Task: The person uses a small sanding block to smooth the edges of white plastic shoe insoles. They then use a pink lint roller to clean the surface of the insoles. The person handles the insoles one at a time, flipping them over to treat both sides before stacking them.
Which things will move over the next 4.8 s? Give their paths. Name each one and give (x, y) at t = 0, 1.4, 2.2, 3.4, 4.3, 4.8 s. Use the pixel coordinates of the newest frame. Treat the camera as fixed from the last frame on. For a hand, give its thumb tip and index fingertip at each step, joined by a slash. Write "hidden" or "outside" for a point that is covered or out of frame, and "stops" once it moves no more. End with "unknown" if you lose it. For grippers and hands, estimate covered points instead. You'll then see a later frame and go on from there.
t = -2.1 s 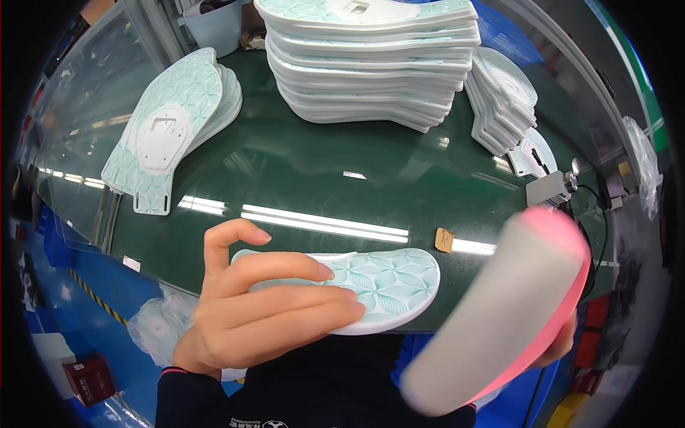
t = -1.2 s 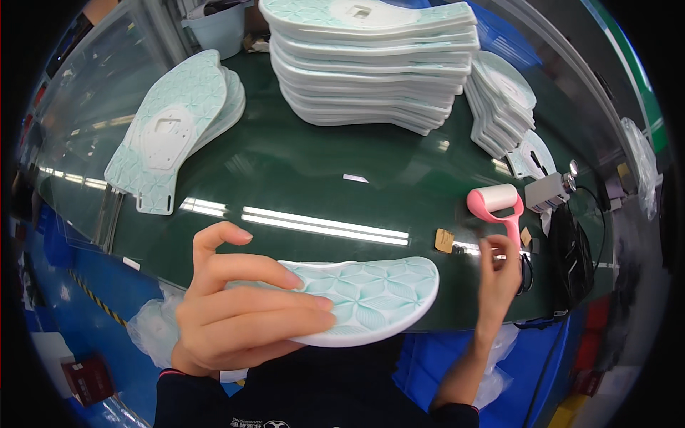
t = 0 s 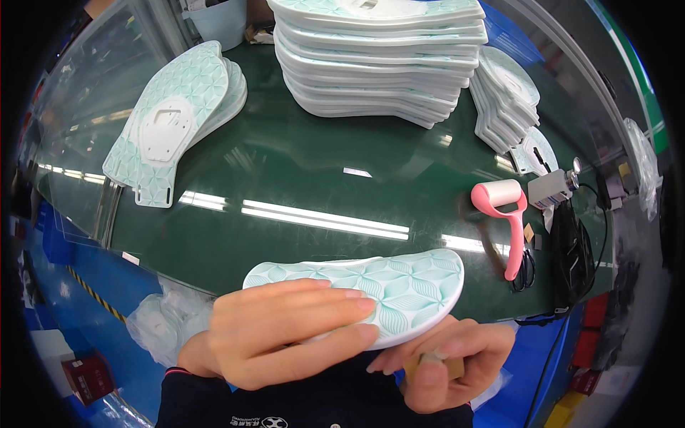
small tan sanding block: (441, 367) (479, 337) (493, 264) (428, 373) (432, 367) (437, 364)
left hand: (336, 332)/(355, 325) (332, 332)/(348, 325) (328, 355)/(361, 318) (368, 343)/(380, 332) (354, 339)/(362, 325) (353, 339)/(375, 319)
right hand: (403, 371)/(439, 352) (456, 322)/(493, 296) (505, 256)/(507, 252) (382, 349)/(422, 359) (377, 345)/(419, 356) (390, 340)/(435, 351)

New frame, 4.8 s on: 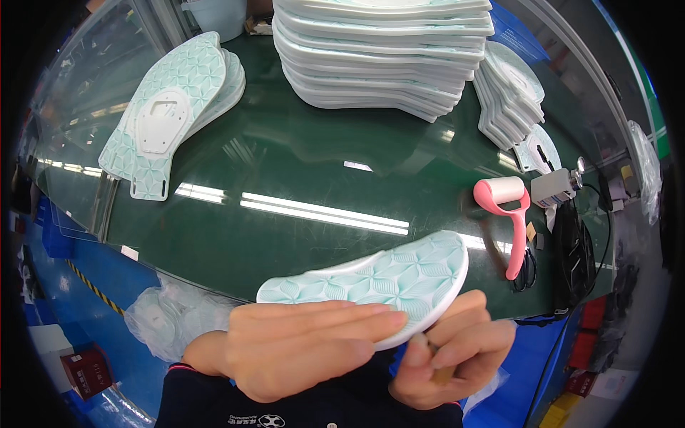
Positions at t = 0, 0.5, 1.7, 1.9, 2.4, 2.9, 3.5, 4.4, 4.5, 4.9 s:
white plastic insole with mint pattern: (371, 289) (373, 306) (365, 285) (372, 287) (361, 253) (327, 244) (361, 291) (364, 317) (363, 319) (355, 291)
small tan sanding block: (440, 368) (447, 381) (458, 244) stops
left hand: (352, 339)/(379, 320) (347, 360)/(354, 336) (315, 309)/(285, 284) (337, 309)/(327, 299) (298, 324)/(220, 174) (250, 280)/(223, 191) (311, 351)/(257, 217) (353, 346)/(353, 341) (350, 348)/(352, 347) (330, 312)/(328, 299)
right hand: (391, 342)/(439, 354) (414, 369)/(467, 364) (479, 241)/(496, 231) (385, 322)/(418, 264) (403, 297)/(425, 261) (395, 292)/(407, 248) (419, 330)/(458, 293) (405, 327)/(454, 296) (404, 329)/(453, 298) (411, 319)/(449, 250)

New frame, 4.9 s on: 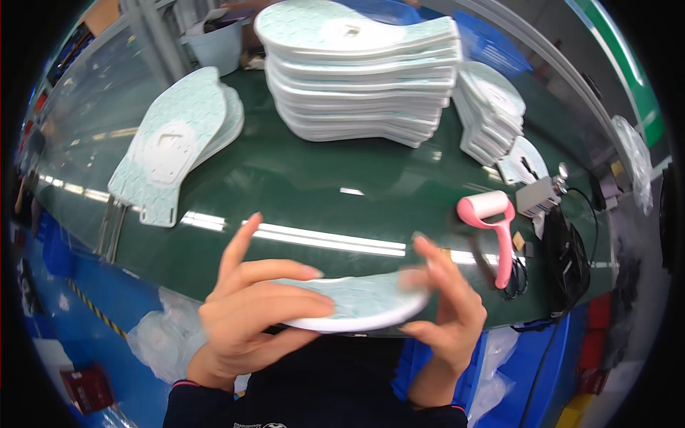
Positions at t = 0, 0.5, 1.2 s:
white plastic insole with mint pattern: (342, 300) (315, 307) (310, 277)
pink lint roller: (493, 224) (510, 223) (420, 326)
left hand: (322, 319)/(319, 306) (310, 343)/(281, 330) (309, 315)/(320, 303)
right hand: (396, 324)/(423, 261) (519, 246)/(532, 228) (460, 346)/(475, 310)

